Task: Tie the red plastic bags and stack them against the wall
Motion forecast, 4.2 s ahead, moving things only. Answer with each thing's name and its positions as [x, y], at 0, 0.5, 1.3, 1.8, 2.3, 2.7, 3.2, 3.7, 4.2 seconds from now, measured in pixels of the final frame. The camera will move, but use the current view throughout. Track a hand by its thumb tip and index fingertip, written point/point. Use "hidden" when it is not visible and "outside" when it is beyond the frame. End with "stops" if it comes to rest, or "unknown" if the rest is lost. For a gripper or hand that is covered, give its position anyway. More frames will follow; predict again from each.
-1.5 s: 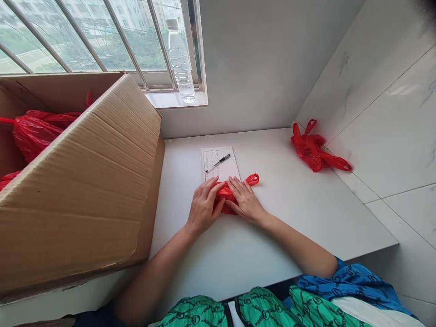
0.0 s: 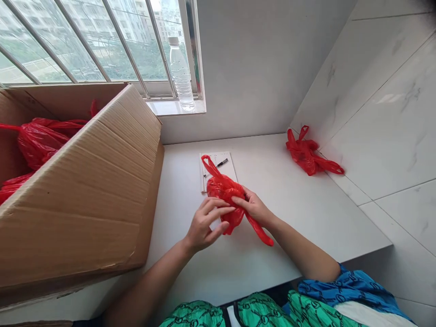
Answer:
red plastic bag: [227, 198] [228, 196] [229, 198] [224, 208] [221, 208] [221, 208] [228, 210] [223, 217] [227, 208]
left hand: [227, 220]/[232, 210] [213, 197]/[204, 182] [214, 199]/[205, 182] [208, 198]/[211, 194] [223, 214]/[224, 196] [223, 214]/[224, 196] [219, 206]/[220, 205] [218, 207]/[220, 207] [208, 205]/[211, 203]
right hand: [235, 197]/[228, 190] [242, 189]/[234, 184] [244, 185]/[235, 181] [237, 197]/[232, 186] [221, 217]/[221, 193] [221, 216]/[221, 194] [241, 192]/[236, 187] [229, 209]/[226, 208] [237, 206]/[230, 198]

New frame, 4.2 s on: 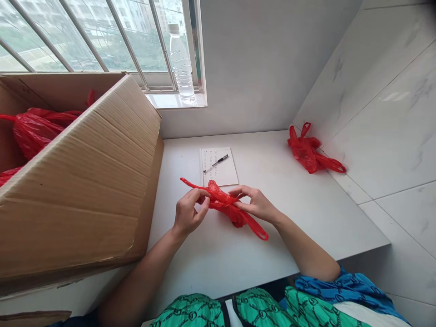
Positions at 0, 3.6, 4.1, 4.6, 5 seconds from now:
red plastic bag with patterned contents: [304, 152] [304, 152] [301, 145] [272, 158] [222, 201]
right hand: [236, 202]/[229, 194] [287, 154]/[285, 148] [298, 153]/[304, 150] [284, 161]/[278, 154] [237, 190]/[228, 182]

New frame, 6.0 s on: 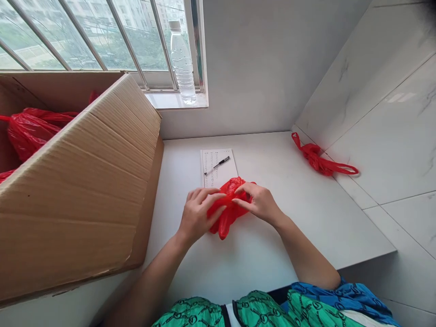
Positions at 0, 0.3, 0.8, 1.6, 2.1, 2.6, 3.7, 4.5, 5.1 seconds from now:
left hand: [221, 204]/[223, 196] [222, 206]/[227, 206] [223, 211]/[227, 201] [209, 224]/[215, 230] [211, 211]/[203, 211] [211, 216]/[213, 207] [204, 199]/[205, 200] [201, 220]/[206, 210] [184, 254]/[212, 245]
right hand: [236, 199]/[238, 197] [235, 205]/[232, 205] [239, 201]/[239, 197] [229, 212]/[235, 218] [238, 226]/[235, 207] [227, 213]/[224, 204] [227, 203]/[216, 201] [255, 199]/[251, 203] [265, 195]/[272, 194]

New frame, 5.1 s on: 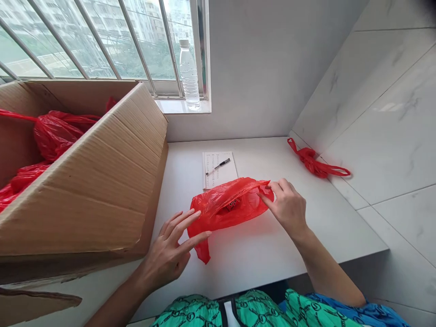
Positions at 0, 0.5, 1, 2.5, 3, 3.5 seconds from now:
red plastic bag with patterned contents: [229, 205] [229, 205] [230, 190] [222, 196] [223, 200] [222, 213]
left hand: [187, 244]/[212, 234] [211, 234]/[221, 234] [206, 157]/[218, 169] [212, 165]/[219, 163] [188, 183]/[184, 173] [226, 205]/[224, 184]
right hand: [262, 192]/[269, 191] [254, 193]/[256, 194] [258, 143]/[254, 144] [232, 175]/[234, 179] [262, 203]/[260, 198] [222, 214]/[218, 187]

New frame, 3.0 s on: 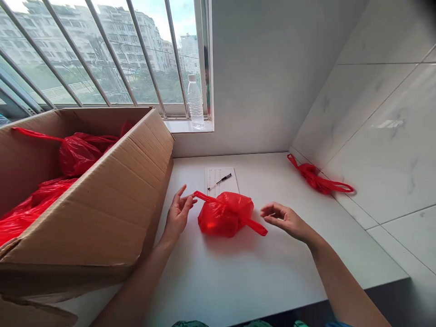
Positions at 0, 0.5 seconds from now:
red plastic bag with patterned contents: [225, 215] [225, 229]
left hand: [192, 197]/[189, 188] [228, 221]/[227, 199]
right hand: [265, 220]/[263, 215] [225, 231]/[221, 202]

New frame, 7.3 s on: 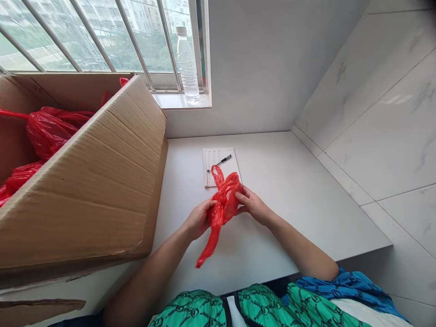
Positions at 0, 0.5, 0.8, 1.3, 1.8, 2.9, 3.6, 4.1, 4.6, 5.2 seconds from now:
red plastic bag: [225, 199] [227, 195] [226, 196] [224, 201] [222, 200] [231, 204] [223, 223] [225, 207] [223, 207] [227, 206]
left hand: [219, 202]/[222, 203] [222, 201]/[221, 189] [215, 197]/[220, 197] [214, 192]/[221, 201] [210, 193]/[214, 188] [211, 197]/[211, 193] [221, 199]/[220, 197] [212, 201]/[208, 206] [215, 202]/[213, 201] [229, 213]/[226, 193]
right hand: [237, 192]/[231, 189] [237, 193]/[236, 184] [239, 196]/[235, 182] [243, 188]/[243, 189] [238, 194]/[242, 194] [243, 191]/[242, 184] [234, 196]/[234, 190] [246, 187]/[248, 189] [238, 209]/[238, 204] [226, 206]/[224, 189]

